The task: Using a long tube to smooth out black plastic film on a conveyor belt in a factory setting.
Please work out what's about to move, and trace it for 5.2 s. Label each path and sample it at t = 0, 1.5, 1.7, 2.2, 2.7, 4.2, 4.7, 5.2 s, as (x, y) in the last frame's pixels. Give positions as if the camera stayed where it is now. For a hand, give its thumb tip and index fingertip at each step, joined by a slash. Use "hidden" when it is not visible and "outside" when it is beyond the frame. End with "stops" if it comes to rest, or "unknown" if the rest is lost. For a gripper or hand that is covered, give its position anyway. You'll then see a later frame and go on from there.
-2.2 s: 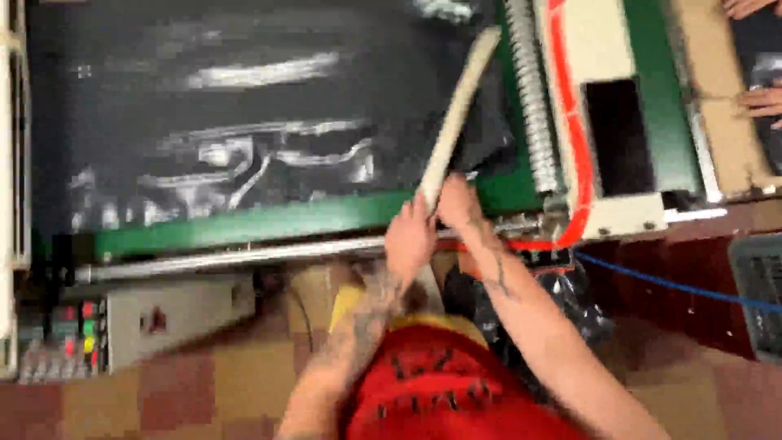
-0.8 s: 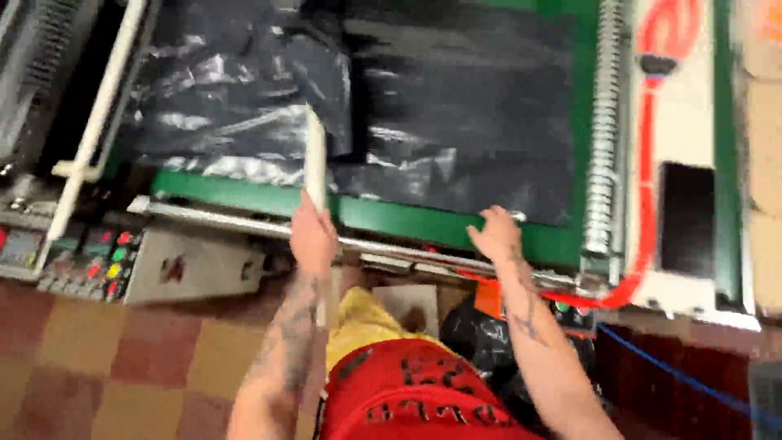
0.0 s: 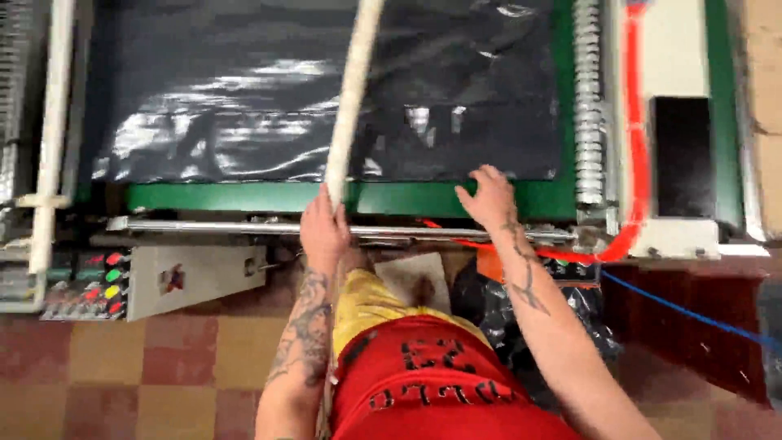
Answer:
long white tube: (346, 128) (448, 119) (332, 105) (146, 169) (344, 172) (191, 156) (450, 131) (310, 99)
left hand: (339, 207)/(323, 186) (408, 212)/(397, 185) (327, 203)/(308, 183) (208, 199)/(173, 201) (357, 206)/(336, 190) (234, 200)/(201, 191) (431, 212)/(419, 185) (317, 204)/(295, 186)

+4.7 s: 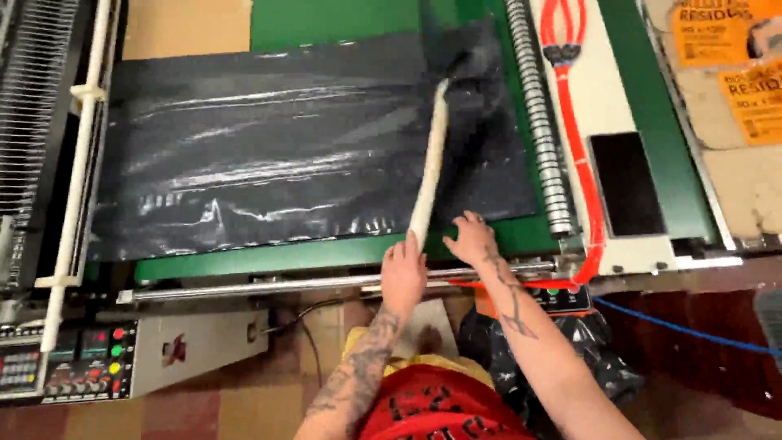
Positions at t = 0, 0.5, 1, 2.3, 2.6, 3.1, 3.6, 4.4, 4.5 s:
long white tube: (430, 183) (303, 169) (165, 251) (210, 209) (158, 226) (317, 205) (395, 186) (169, 242) (150, 237)
left hand: (423, 258)/(408, 234) (315, 262)/(294, 247) (210, 267)/(181, 272) (248, 266)/(223, 258) (219, 263)/(189, 264) (330, 257)/(312, 241) (375, 259)/(364, 236) (216, 264)/(189, 269) (212, 265)/(183, 271)
right hand: (446, 239)/(455, 224) (448, 227)/(455, 214) (446, 235)/(455, 216) (458, 212)/(470, 213) (442, 233)/(456, 217) (441, 232)/(449, 220) (452, 225)/(458, 216) (444, 236)/(459, 216) (445, 247)/(459, 237)

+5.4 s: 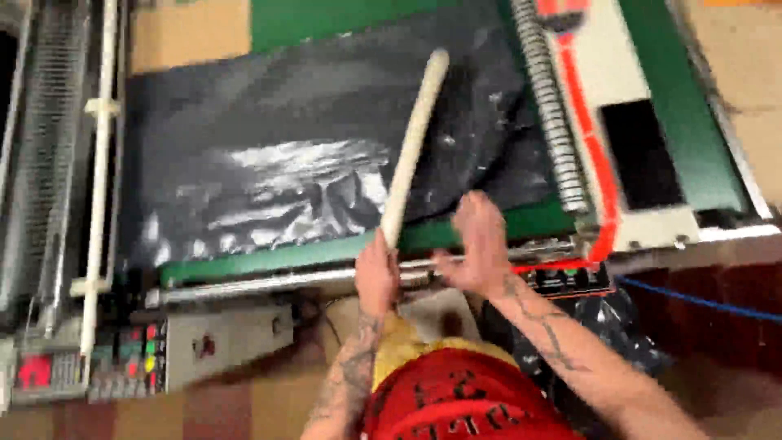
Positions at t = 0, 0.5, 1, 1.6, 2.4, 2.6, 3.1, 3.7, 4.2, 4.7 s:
long white tube: (408, 159) (202, 201) (179, 205) (178, 215) (172, 224) (185, 214) (155, 239) (451, 194) (235, 182) (166, 190)
left hand: (392, 248)/(377, 227) (258, 260)/(229, 259) (247, 265)/(224, 267) (239, 265)/(216, 268) (236, 267)/(211, 270) (237, 263)/(205, 259) (221, 265)/(196, 272) (433, 246)/(424, 220) (249, 267)/(227, 248) (223, 267)/(196, 261)
right hand: (433, 261)/(450, 223) (446, 222)/(459, 198) (461, 242)/(480, 253) (458, 244)/(471, 234) (455, 256)/(481, 261) (456, 260)/(482, 260) (451, 263)/(482, 263) (448, 265)/(478, 260) (435, 266)/(472, 264) (443, 270)/(477, 261)

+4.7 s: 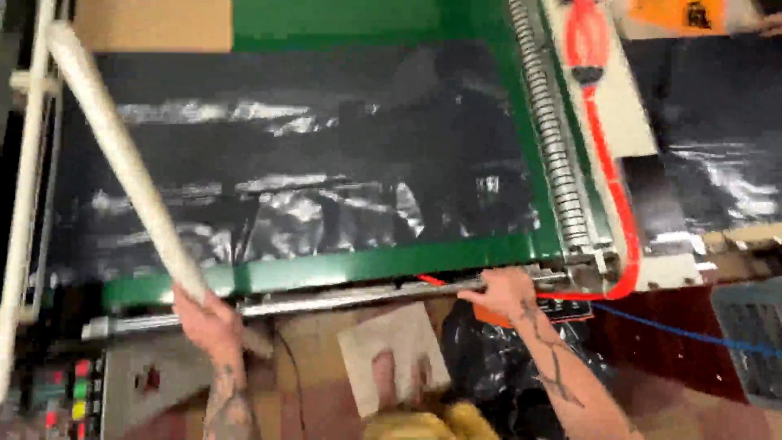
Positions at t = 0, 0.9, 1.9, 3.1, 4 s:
long white tube: (144, 196) (114, 231) (388, 189) (324, 225) (157, 246)
left hand: (210, 289)/(177, 282) (193, 295)/(153, 293) (375, 281)/(360, 259) (345, 276)/(316, 261) (215, 281)/(177, 283)
right hand: (460, 296)/(492, 287) (452, 246)/(470, 225) (455, 271)/(461, 247) (462, 262)/(475, 248) (488, 256)/(508, 273)

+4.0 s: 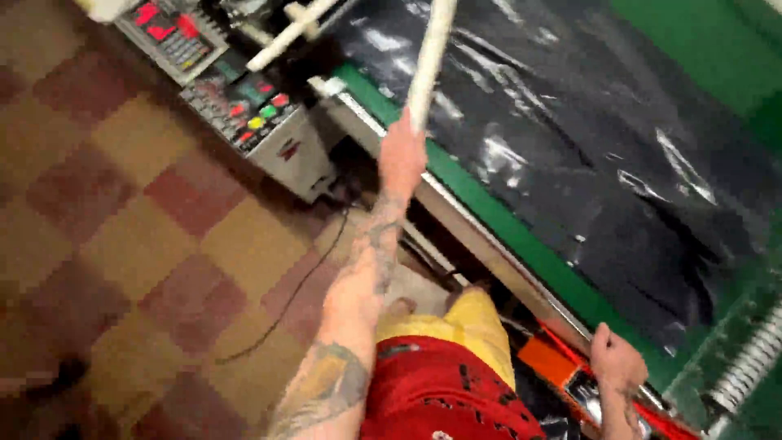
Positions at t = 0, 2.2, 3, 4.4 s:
long white tube: (426, 73) hidden (616, 203) (651, 250)
left hand: (426, 134)/(406, 110) (531, 89)/(521, 63) (520, 243)/(530, 217) (574, 287)/(585, 258)
right hand: (606, 325)/(601, 353) (591, 298)/(609, 297) (599, 299)/(613, 298) (612, 307)/(611, 318)

